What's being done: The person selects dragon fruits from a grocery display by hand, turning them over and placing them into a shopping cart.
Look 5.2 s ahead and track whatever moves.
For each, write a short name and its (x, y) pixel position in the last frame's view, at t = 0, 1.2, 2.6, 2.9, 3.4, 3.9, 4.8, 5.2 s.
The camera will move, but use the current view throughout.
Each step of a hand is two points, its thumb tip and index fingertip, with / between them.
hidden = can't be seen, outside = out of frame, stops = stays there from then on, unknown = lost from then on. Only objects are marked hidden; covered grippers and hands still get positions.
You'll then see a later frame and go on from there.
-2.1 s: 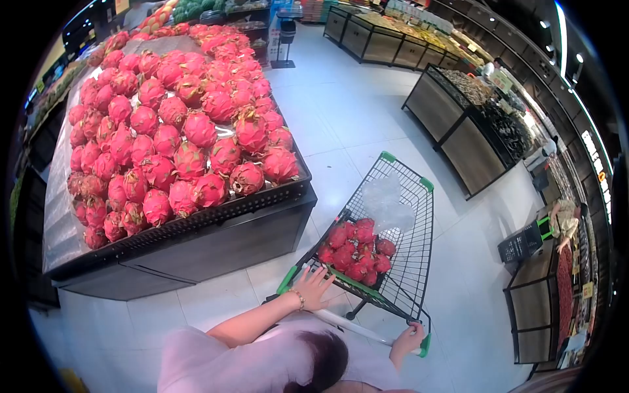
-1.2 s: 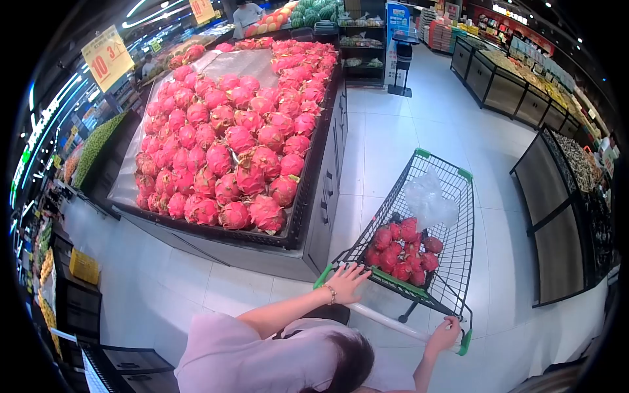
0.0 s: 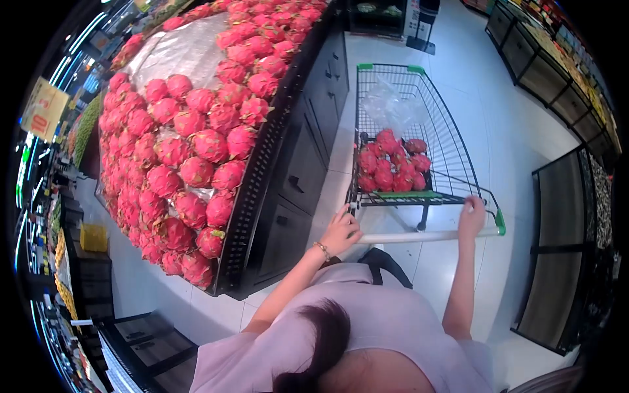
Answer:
wire shopping cart with green trim: (408, 152) (386, 91) (408, 89) stops
pink dragon fruit: hidden hidden (406, 133) (407, 141) (403, 79) (335, 79) (203, 65) (211, 71)
left hand: (359, 234)/(356, 233) (281, 189)/(282, 191) (327, 197)/(327, 203) (323, 160)/(324, 166) (345, 89)/(343, 92) (321, 48)/(318, 54) (208, 38)/(182, 56) (214, 46)/(189, 63)
right hand: (469, 202)/(468, 199) (411, 137)/(411, 137) (397, 133)/(406, 124) (403, 142)/(407, 134) (407, 71)/(404, 75) (344, 57)/(338, 60) (340, 34)/(338, 38) (342, 39)/(339, 41)

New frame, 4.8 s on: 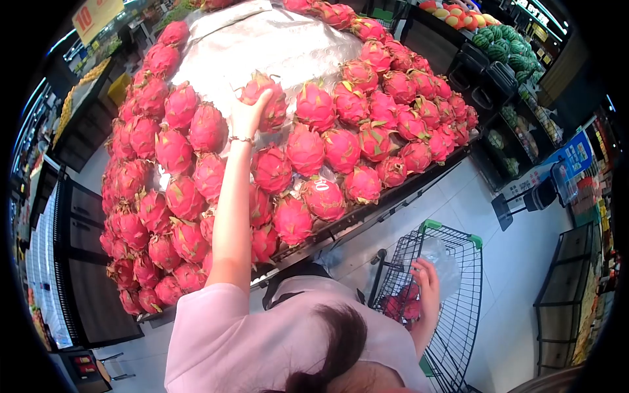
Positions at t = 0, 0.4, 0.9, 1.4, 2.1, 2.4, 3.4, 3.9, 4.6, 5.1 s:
clear plastic bag: (439, 270) (439, 270) (439, 270) (439, 270) (439, 270) (439, 270) (446, 288) (462, 314) (458, 295) (435, 281)
pink dragon fruit: (263, 101) (271, 113) stops
pink dragon fruit: hidden hidden hidden hidden (413, 312) (413, 312) (419, 312) (445, 310) (446, 293) (354, 209)
left hand: (271, 93)/(226, 85) (280, 105)/(237, 96) (283, 134)/(263, 103) (377, 179)/(376, 153) (418, 274)/(422, 260) (413, 282)/(415, 266) (402, 293)/(405, 277) (442, 308)/(453, 284) (441, 317)/(466, 279) (346, 242)/(352, 202)
right hand: (424, 268)/(419, 260) (421, 267)/(418, 259) (412, 276)/(415, 269) (418, 310)/(418, 308) (424, 303)/(434, 305) (418, 300)/(434, 295) (432, 306)/(424, 305) (456, 311)/(447, 299) (460, 296)/(447, 279) (449, 296)/(458, 289)

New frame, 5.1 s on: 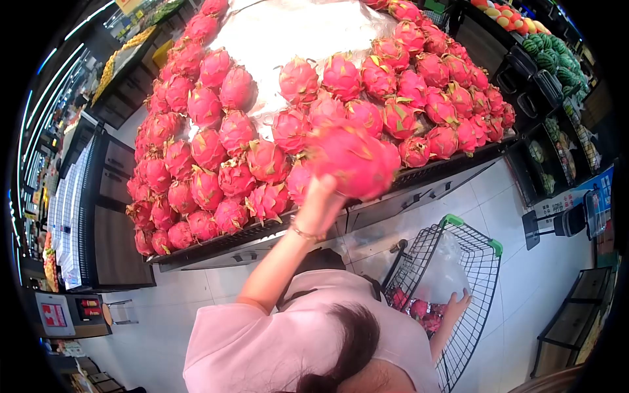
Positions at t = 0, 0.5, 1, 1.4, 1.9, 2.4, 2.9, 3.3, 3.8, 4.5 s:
pink dragon fruit: (352, 160) (253, 83) (260, 94) (263, 96) (261, 109) (271, 101) stops
left hand: (325, 177)/(347, 149) (256, 74)/(242, 74) (270, 87)/(235, 85) (272, 89)/(238, 84) (285, 87)/(281, 63) (294, 68)/(287, 50) (275, 91)/(271, 72) (293, 107)/(277, 80) (404, 223)/(408, 207) (428, 251)/(435, 240)
right hand: (454, 294)/(465, 289) (442, 279)/(447, 271) (437, 273)/(442, 267) (437, 265)/(441, 259) (432, 261)/(436, 256) (432, 258)/(436, 251) (438, 265)/(440, 259) (437, 285)/(439, 281) (426, 293)/(423, 295) (452, 283)/(450, 280)

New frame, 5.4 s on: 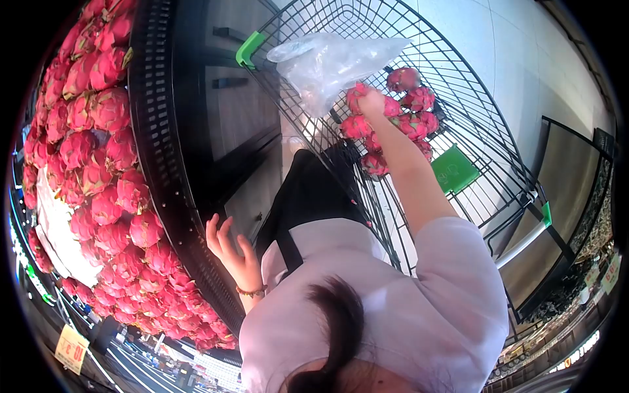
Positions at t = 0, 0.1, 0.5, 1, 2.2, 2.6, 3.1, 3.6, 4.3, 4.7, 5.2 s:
pink dragon fruit: (362, 98) (363, 99) hidden hidden (234, 283) (141, 317) (92, 308) (97, 287) (98, 280) stops
left hand: (239, 236)/(231, 220) (243, 232)/(236, 216) (244, 227)/(237, 214) (244, 228)/(239, 216) (249, 331)/(186, 292) (147, 352)/(127, 322) (88, 320)/(93, 320) (89, 296)/(96, 300) (90, 308)/(80, 308) (103, 290)/(97, 288) (251, 185)/(252, 161)
right hand: (357, 95)/(364, 91) (364, 100)/(374, 91) (353, 93)/(357, 87) (352, 103)/(358, 90) (239, 293)/(213, 273) (200, 308)/(198, 287) (193, 275)/(192, 259) (181, 262)/(183, 248) (188, 257)/(190, 245) (335, 157)/(334, 150) (433, 152)/(444, 146)

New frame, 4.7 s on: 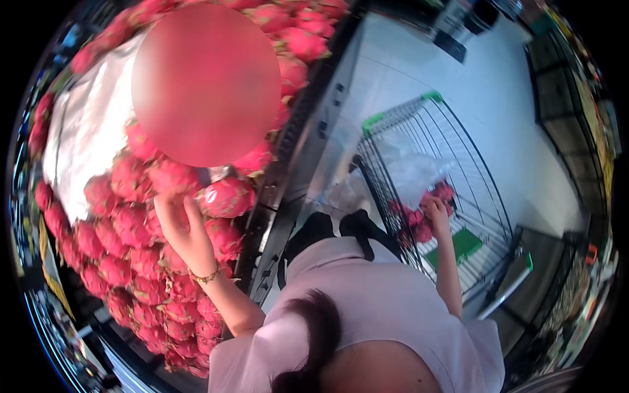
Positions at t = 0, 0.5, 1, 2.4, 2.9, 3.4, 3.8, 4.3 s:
pink dragon fruit with green scales: hidden (452, 220) (453, 203) (465, 194) (401, 220) (115, 231) (61, 186) (97, 161)
left hand: (189, 199)/(185, 188) (421, 186)/(425, 174) (440, 195)/(441, 184) (465, 214)/(470, 167) (409, 226)/(381, 170) (94, 256)/(95, 224) (50, 178)/(45, 195) (92, 145)/(82, 175)
right hand: (429, 201)/(425, 198) (454, 227)/(460, 225) (450, 210)/(463, 202) (477, 203)/(449, 189) (457, 216)/(420, 195) (429, 218)/(408, 201) (419, 219)/(402, 203) (398, 222)/(387, 207)

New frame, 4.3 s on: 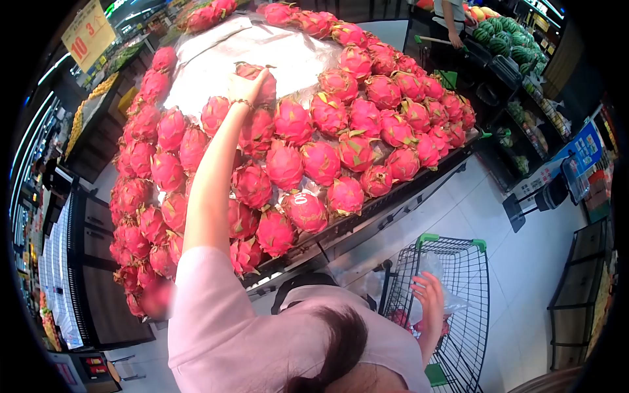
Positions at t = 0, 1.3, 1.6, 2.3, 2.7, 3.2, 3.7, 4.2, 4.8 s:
wire shopping cart with green trim: (439, 309) (439, 309) (439, 309) (439, 309) (439, 309) (439, 309) (445, 322) stops
pink dragon fruit with green scales: (255, 84) (269, 78) (294, 66) (310, 74) (396, 92) hidden hidden hidden hidden
left hand: (268, 72)/(232, 78) (280, 67)/(246, 62) (309, 62)/(275, 49) (327, 85)/(306, 54) (411, 194)/(412, 175) (429, 318)/(444, 311) stops
right hand: (430, 284)/(425, 274) (435, 276)/(429, 270) (433, 274)/(428, 267) (432, 300)/(430, 296) (430, 330)/(430, 329) (443, 334)/(447, 334) (434, 313)/(444, 315) (437, 310)/(449, 308) (437, 310)/(447, 308)

